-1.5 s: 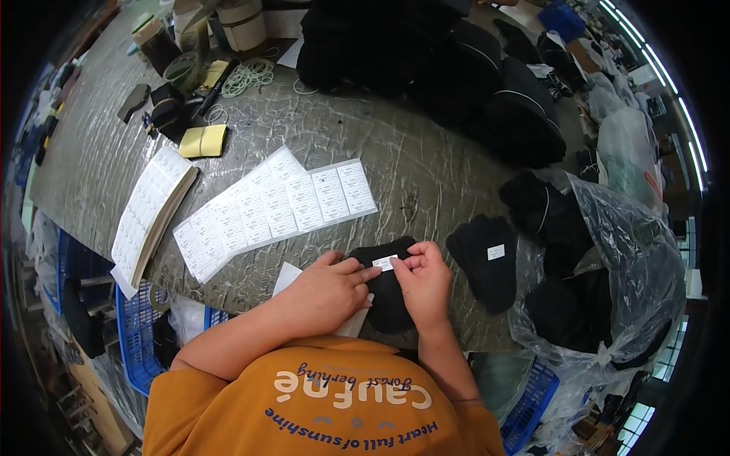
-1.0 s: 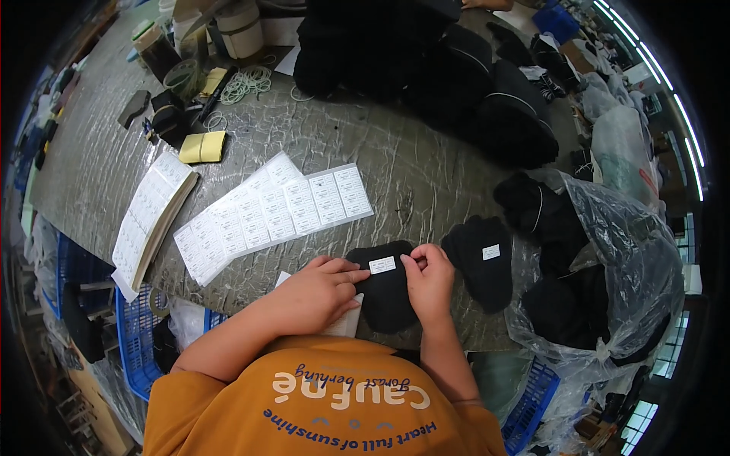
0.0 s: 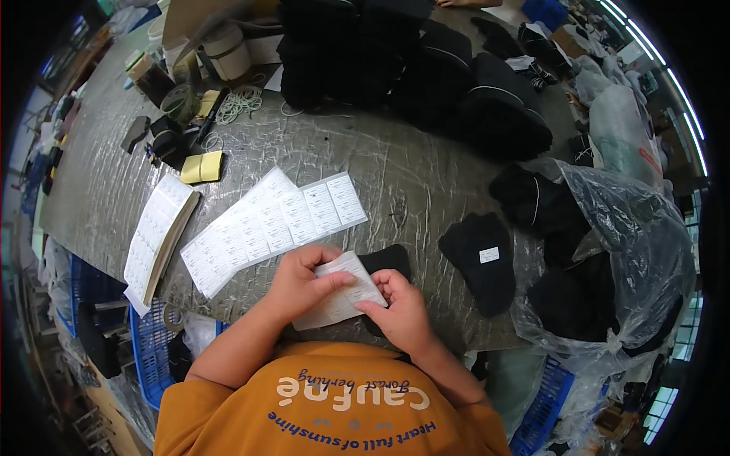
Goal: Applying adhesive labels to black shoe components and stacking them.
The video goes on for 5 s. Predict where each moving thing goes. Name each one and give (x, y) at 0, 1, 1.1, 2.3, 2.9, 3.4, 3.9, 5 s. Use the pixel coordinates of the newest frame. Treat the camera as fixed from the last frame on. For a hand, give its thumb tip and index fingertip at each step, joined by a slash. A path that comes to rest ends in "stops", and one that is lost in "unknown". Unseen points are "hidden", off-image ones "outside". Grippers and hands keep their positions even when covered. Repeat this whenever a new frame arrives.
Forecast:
small white label backing sheet: (338, 293) (317, 316) (317, 317) (301, 303) (303, 310) (297, 310) (298, 310) (300, 303)
left hand: (347, 267)/(338, 272) (348, 315)/(341, 308) (349, 315)/(342, 308) (351, 312)/(349, 307) (343, 313)/(335, 311) (347, 317)/(341, 313) (347, 316)/(341, 311) (351, 313)/(348, 310)
right hand: (354, 308)/(363, 283) (397, 267)/(396, 266) (395, 268)/(394, 268) (388, 267)/(403, 250) (396, 270)/(398, 267) (391, 272)/(395, 274) (391, 271)/(394, 274) (389, 269)/(403, 259)

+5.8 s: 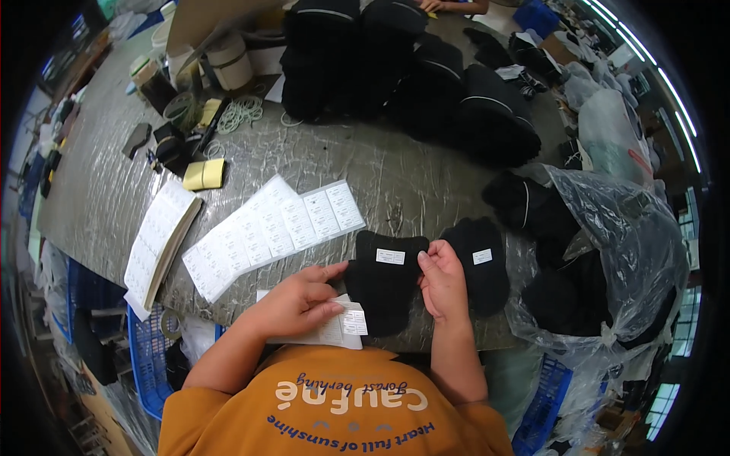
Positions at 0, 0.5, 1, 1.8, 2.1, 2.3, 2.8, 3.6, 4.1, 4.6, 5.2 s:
black fabric shoe piece: (387, 277) (418, 262) (477, 261) (479, 266) stops
small white label backing sheet: (319, 323) (333, 323) (328, 319) (330, 319) (336, 314) (333, 311) (329, 305) (307, 323) (306, 324) (311, 322) (314, 319)
small white adhesive label: (390, 256) (421, 242) (483, 240) (479, 252) (485, 254) stops
small white adhesive label: hidden hidden hidden hidden hidden (358, 297) (368, 288) (381, 276) (374, 273) stops
left hand: (334, 312)/(331, 306) (342, 305)/(341, 304) (338, 298)/(324, 297) (340, 297)/(328, 297) (342, 290)/(328, 294) (334, 285)/(321, 293) (336, 277)/(316, 289) (351, 322)/(355, 301) (352, 319)/(357, 299) (355, 315)/(349, 304) (357, 311)/(349, 304)
right hand: (417, 254)/(423, 253) (452, 239)/(445, 229) (506, 239)/(499, 232) (503, 242)/(508, 237) (403, 289)/(407, 281) (363, 296)/(366, 292) (364, 293)/(366, 288) (390, 272)/(391, 272) (385, 269)/(387, 270) (383, 268)/(388, 265) (392, 263)/(408, 253)

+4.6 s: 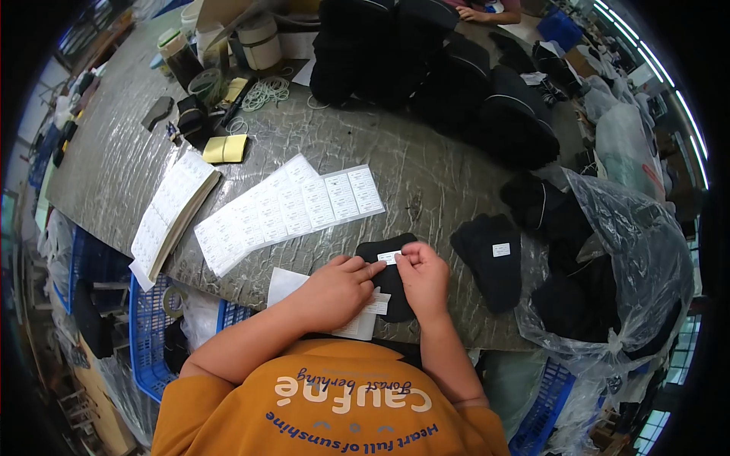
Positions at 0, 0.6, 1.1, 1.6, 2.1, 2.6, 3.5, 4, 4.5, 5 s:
black fabric shoe piece: (390, 279) (394, 279) (420, 270) (492, 261) (492, 261) (492, 261) (492, 261) (492, 261) hidden hidden
black fabric shoe piece: hidden hidden (396, 266) (396, 266) (396, 266) (396, 266) (396, 266) (402, 274) (491, 263) (491, 263)
stack of black fabric shoe pieces: hidden hidden hidden hidden hidden hidden hidden hidden (576, 307) (560, 299)
small white label backing sheet: (319, 306) (323, 303) (322, 307) (347, 305) (319, 303) (320, 302) (323, 299) (325, 296) (312, 243) (310, 231)
small white adhesive label: (389, 258) (391, 258) (424, 251) (494, 248) (494, 248) (494, 248) (494, 248) (494, 248) hidden hidden
small white adhesive label: hidden hidden hidden (380, 273) (407, 264) (400, 265) (397, 259) (399, 255) (493, 244) (493, 244)
left hand: (366, 302)/(360, 291) (368, 298)/(360, 290) (357, 304)/(348, 295) (362, 274)/(359, 272) (359, 298)/(356, 289) (364, 302)/(376, 279) (369, 298)/(364, 294) (369, 294)/(366, 287) (316, 210)/(316, 200) (308, 206)/(309, 175)
right hand: (397, 257)/(402, 255) (407, 253)/(423, 244) (441, 250)/(453, 251) (421, 280)/(424, 275) (415, 267)/(417, 270) (410, 266)/(412, 270) (408, 261)/(415, 258) (416, 254)/(427, 248) (530, 263)/(545, 257) (539, 308)/(552, 289)

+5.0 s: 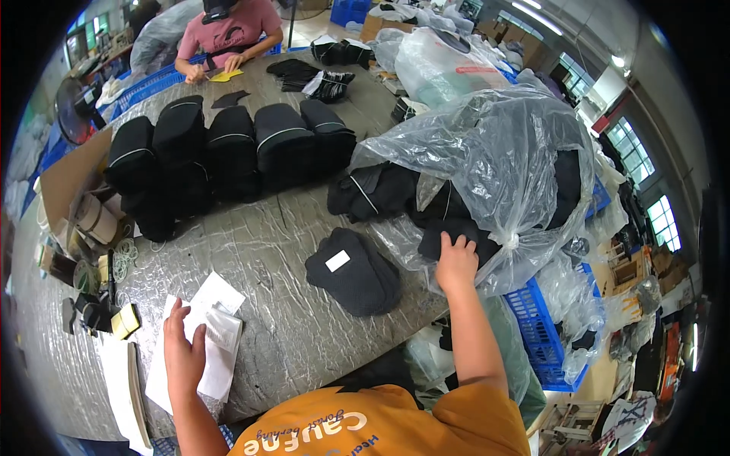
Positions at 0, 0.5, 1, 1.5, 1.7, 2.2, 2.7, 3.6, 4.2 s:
stack of black fabric shoe pieces: (454, 242) (461, 247) (438, 227) (247, 326) (258, 347) (256, 353) (258, 350) (295, 341) (307, 346)
small white label backing sheet: (217, 351) (217, 351) (217, 351) (217, 351) (217, 351) (217, 351) (217, 351) (204, 331) (249, 396)
left hand: (197, 331)/(181, 308) (201, 341)/(190, 324) (308, 347)/(299, 307) (242, 351)/(230, 322) (257, 380)/(242, 337) (238, 387)/(211, 339) (228, 368)/(215, 330) (202, 334)/(196, 333) (243, 368)/(238, 365)
right hand: (445, 262)/(445, 238) (457, 251)/(460, 229) (422, 250)/(432, 226) (272, 370)/(255, 350) (281, 354)/(265, 299) (287, 366)/(262, 330) (282, 367)/(260, 323) (288, 342)/(288, 311) (259, 357)/(257, 353)

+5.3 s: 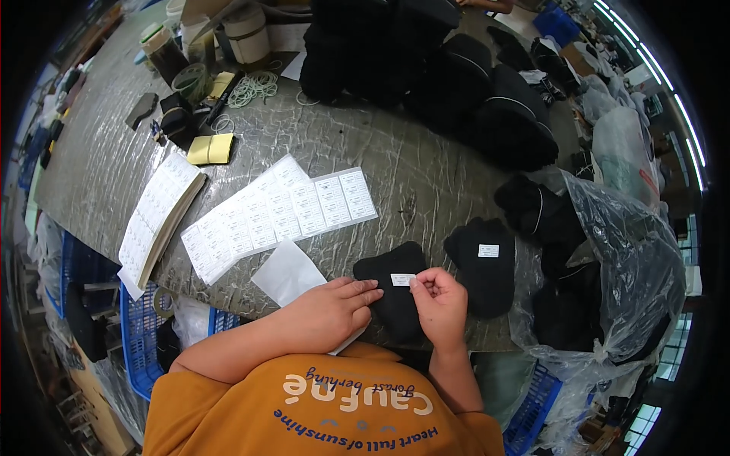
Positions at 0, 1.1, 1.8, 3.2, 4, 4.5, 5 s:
black fabric shoe piece: (395, 293) (395, 293) (394, 293) (490, 269) (487, 261) stops
small white label backing sheet: (302, 287) (301, 286) (302, 286) (358, 305) (406, 294) (431, 287) (434, 286)
small white adhesive label: (403, 279) (394, 280) (394, 277) (493, 252) stops
left hand: (359, 327)/(349, 318) (360, 324)/(358, 313) (361, 323)/(358, 313) (353, 275)/(346, 268) (442, 322)/(441, 308) (458, 309)/(454, 294) (396, 261)/(393, 244)
right hand: (411, 280)/(412, 284) (404, 278)/(404, 282) (409, 274)/(419, 264) (363, 307)/(378, 274) (501, 304)/(502, 295) (503, 291)/(506, 282) (399, 299)/(422, 269)

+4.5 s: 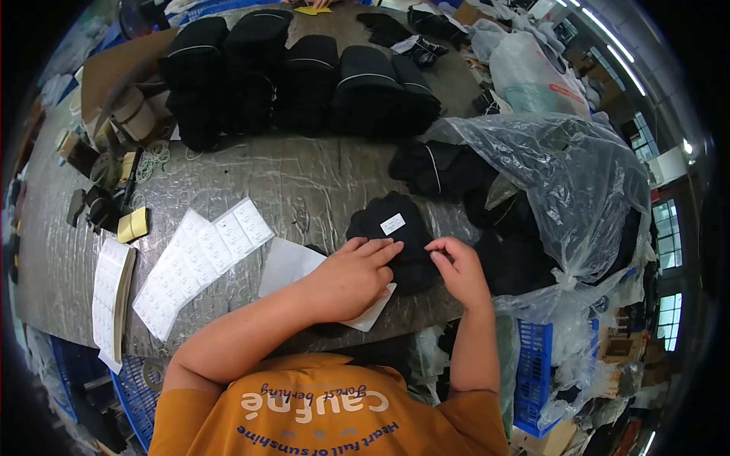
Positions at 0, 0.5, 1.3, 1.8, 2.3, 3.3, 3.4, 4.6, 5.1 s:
black fabric shoe piece: (301, 263) (301, 263) (301, 263) (301, 263) (301, 263) (301, 263) (301, 263) (294, 293) (319, 283)
small white label backing sheet: (314, 283) (295, 278) (272, 293) (222, 299) (221, 327) (221, 333) (221, 333) (226, 296) (218, 305)
small white adhesive label: hidden hidden hidden hidden (262, 303) (313, 281) (313, 281) (311, 276) (344, 264)
left hand: (382, 293)/(374, 281) (284, 270)/(271, 255) (266, 301)/(252, 270) (213, 289)/(203, 286) (250, 297)/(247, 296) (300, 338)/(289, 328) (300, 338)/(289, 328) (301, 334)/(292, 322) (290, 333)/(284, 326)
right hand: (431, 259)/(432, 249) (310, 303)/(323, 269) (283, 317)/(288, 296) (311, 290)/(317, 277) (313, 305)/(323, 262) (324, 273)/(324, 273) (323, 273)/(324, 274) (326, 266)/(336, 252) (371, 247)/(379, 247)

